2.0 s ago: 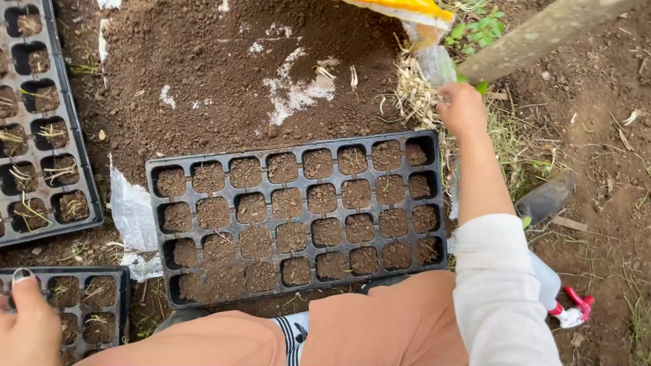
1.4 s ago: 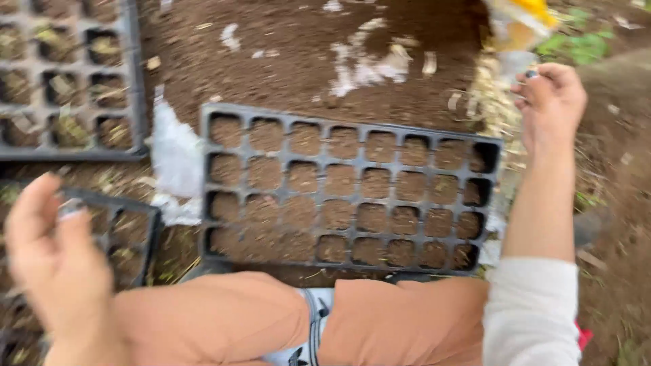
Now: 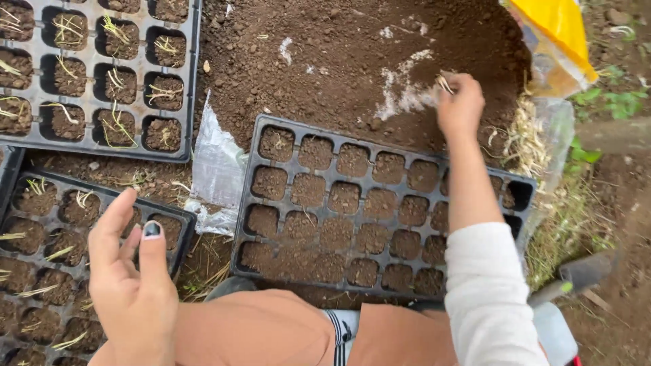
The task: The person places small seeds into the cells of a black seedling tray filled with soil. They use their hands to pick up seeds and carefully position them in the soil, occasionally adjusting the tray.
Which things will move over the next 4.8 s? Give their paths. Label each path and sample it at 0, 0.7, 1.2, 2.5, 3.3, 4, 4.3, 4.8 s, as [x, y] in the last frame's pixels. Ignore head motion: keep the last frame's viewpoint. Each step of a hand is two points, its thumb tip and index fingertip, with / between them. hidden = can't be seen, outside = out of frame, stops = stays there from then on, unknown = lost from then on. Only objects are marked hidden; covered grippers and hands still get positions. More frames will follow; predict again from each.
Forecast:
small sprouted bulb: [446, 85] [323, 147] hidden [316, 154] stops
small sprouted bulb: [474, 97] [474, 97] [474, 97] [354, 160] stops
small sprouted bulb: hidden hidden hidden hidden [555, 141] [602, 132] [458, 172] [388, 169]
left hand: [151, 230]/[128, 195] [166, 233]/[147, 194] [165, 236]/[139, 197] [173, 231]/[145, 196] [175, 213]/[148, 185] [182, 208]/[156, 179] [187, 219]/[161, 183] [187, 226]/[153, 187]
right hand: [446, 92]/[447, 82] [335, 146]/[326, 141] [321, 149]/[323, 166] [361, 161]/[356, 158] [554, 146]/[558, 133] [606, 141]/[615, 139] [459, 180]/[459, 170] [395, 170]/[398, 163]

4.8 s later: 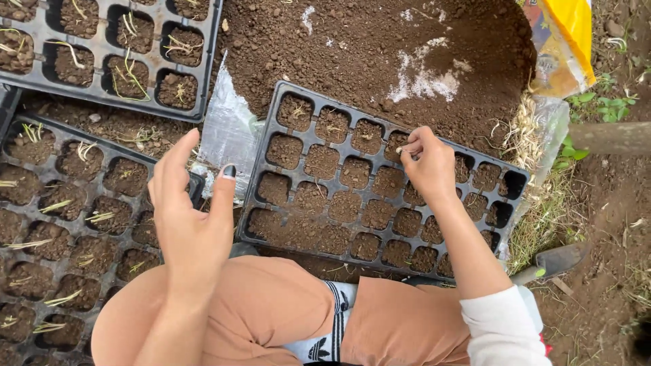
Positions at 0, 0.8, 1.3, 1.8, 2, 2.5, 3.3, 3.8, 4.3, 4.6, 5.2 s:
small sprouted bulb: hidden hidden [531, 134] [550, 137] [564, 143] [427, 161] [435, 160] stops
small sprouted bulb: hidden hidden hidden hidden hidden hidden hidden hidden [522, 145] [545, 141] [461, 173]
left hand: [221, 178]/[192, 135] [215, 162]/[194, 128] [213, 159]/[197, 128] [225, 163]/[201, 128] [233, 170]/[212, 131] [234, 177]/[210, 137] [235, 172]/[210, 132] [224, 160]/[203, 127] [223, 157]/[203, 126] [230, 160]/[210, 126] [242, 169]/[217, 132]
right hand: [405, 152]/[410, 145] [544, 162]/[548, 146] [533, 134]/[536, 131] [557, 141]/[560, 137] [565, 148]/[569, 139] [437, 165]/[435, 160] [523, 165]/[530, 148] [547, 146]/[543, 136] [521, 145]/[519, 148] [547, 147]/[549, 142] [462, 178]/[462, 173]

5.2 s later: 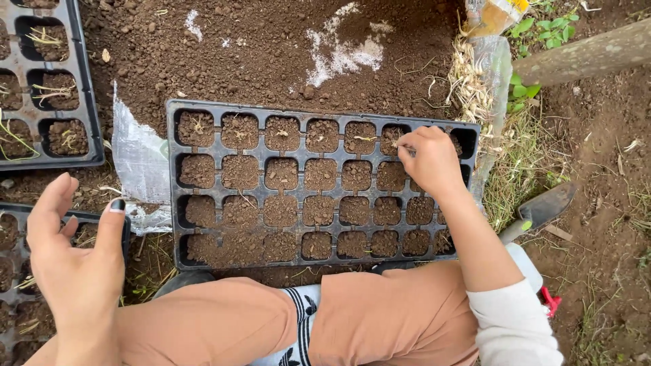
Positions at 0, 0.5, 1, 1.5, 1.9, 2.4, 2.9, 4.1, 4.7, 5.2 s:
small sprouted bulb: hidden hidden [471, 115] [447, 135] [429, 141] [433, 144] stops
small sprouted bulb: hidden hidden hidden hidden hidden [471, 109] [463, 147] [460, 144] [455, 145] [455, 145]
small sprouted bulb: hidden hidden hidden hidden hidden hidden [467, 151] [469, 143] [463, 190] [470, 189]
small sprouted bulb: hidden hidden hidden hidden hidden hidden hidden [463, 146] [456, 187] [445, 206]
right hand: [401, 149]/[399, 144] [404, 145]/[396, 155] [474, 117]/[485, 118] [456, 137]/[450, 133] [430, 144]/[424, 143] [472, 108]/[484, 106] [474, 147]/[469, 142] [477, 147]/[478, 144] [476, 196]/[468, 203] [484, 192]/[485, 196]

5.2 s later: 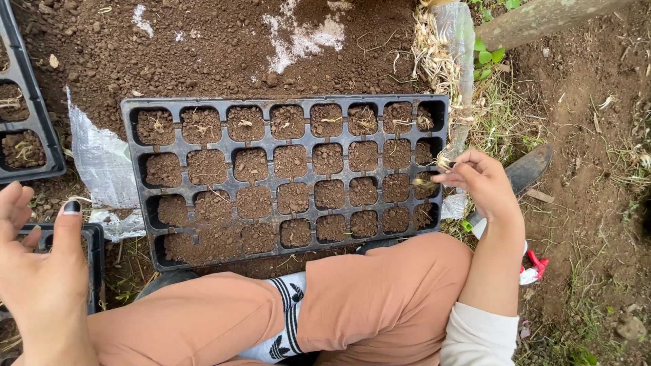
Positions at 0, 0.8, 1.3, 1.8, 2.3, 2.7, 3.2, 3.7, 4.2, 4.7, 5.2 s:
small sprouted bulb: [442, 163] [422, 153] stops
small sprouted bulb: [420, 182] [402, 187] [402, 187] [405, 174] [397, 153] stops
small sprouted bulb: hidden hidden hidden hidden hidden [467, 117] [497, 109] [531, 139] [374, 163] [362, 160] [358, 151]
left hand: [69, 210]/[21, 188] [72, 210]/[19, 189] [69, 209]/[23, 193] [69, 216]/[14, 192] [74, 216]/[17, 190] [70, 212]/[15, 189] [71, 207]/[16, 184] [76, 211]/[21, 186] [78, 213]/[18, 187] [83, 216]/[23, 186] [74, 205]/[21, 182]
right hand: [456, 164]/[456, 168] [429, 157]/[426, 154] [434, 162]/[435, 156] [410, 182]/[411, 180] [399, 157]/[398, 150] [475, 127]/[481, 113] [502, 123]/[504, 115] [537, 147]/[549, 139] [381, 166]/[375, 159] [368, 159]/[362, 157] [434, 129]/[430, 110]

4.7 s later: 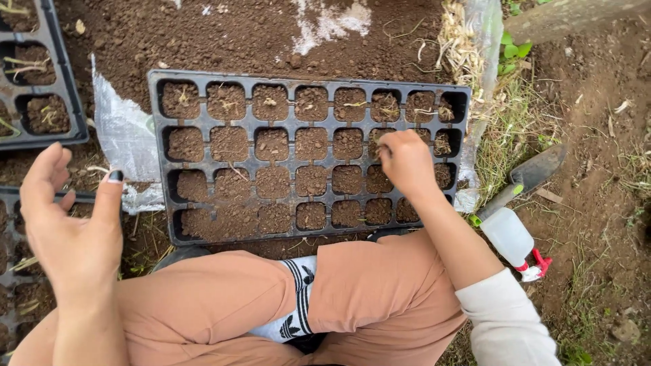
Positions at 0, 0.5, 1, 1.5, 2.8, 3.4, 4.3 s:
small sprouted bulb: hidden hidden [483, 103] [441, 127] [341, 149] [341, 145] hidden
small bulb with green shoot: hidden hidden hidden [425, 138] [89, 174] [127, 183] [274, 156]
left hand: [111, 183]/[56, 149] [102, 172]/[53, 145] [107, 170]/[56, 142] [108, 188]/[52, 152] [78, 175]/[75, 150] [110, 180]/[119, 153] [152, 182]/[167, 161]
right hand: [386, 147]/[380, 145] [455, 121]/[453, 101] [488, 103]/[488, 103] [448, 137]/[456, 128] [357, 150]/[351, 146] [347, 144]/[342, 144] [305, 159]/[295, 155]

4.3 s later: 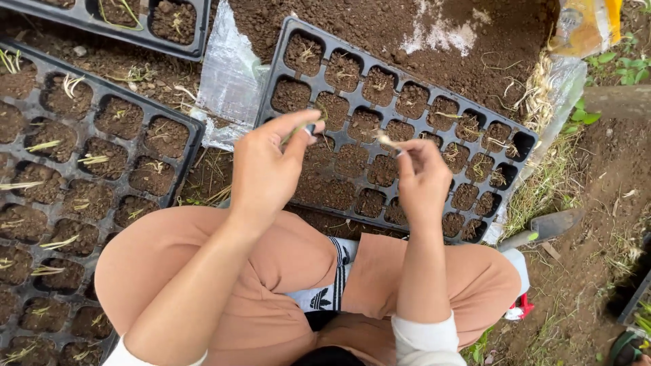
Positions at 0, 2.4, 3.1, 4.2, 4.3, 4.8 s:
small sprouted bulb: hidden [645, 111] [363, 162] [394, 143] [373, 143] [364, 130]
small sprouted bulb: hidden outside [332, 183] [282, 121] [279, 120] [292, 129]
left hand: [301, 130]/[320, 115] [167, 95]/[172, 122] [332, 150]/[356, 152] [276, 137]/[295, 108] [269, 132]/[290, 106] [281, 128]/[299, 102]
right hand: [406, 153]/[400, 147] outside [350, 174]/[357, 168] [406, 153]/[396, 140] [385, 148]/[376, 141] [367, 128]/[366, 123]

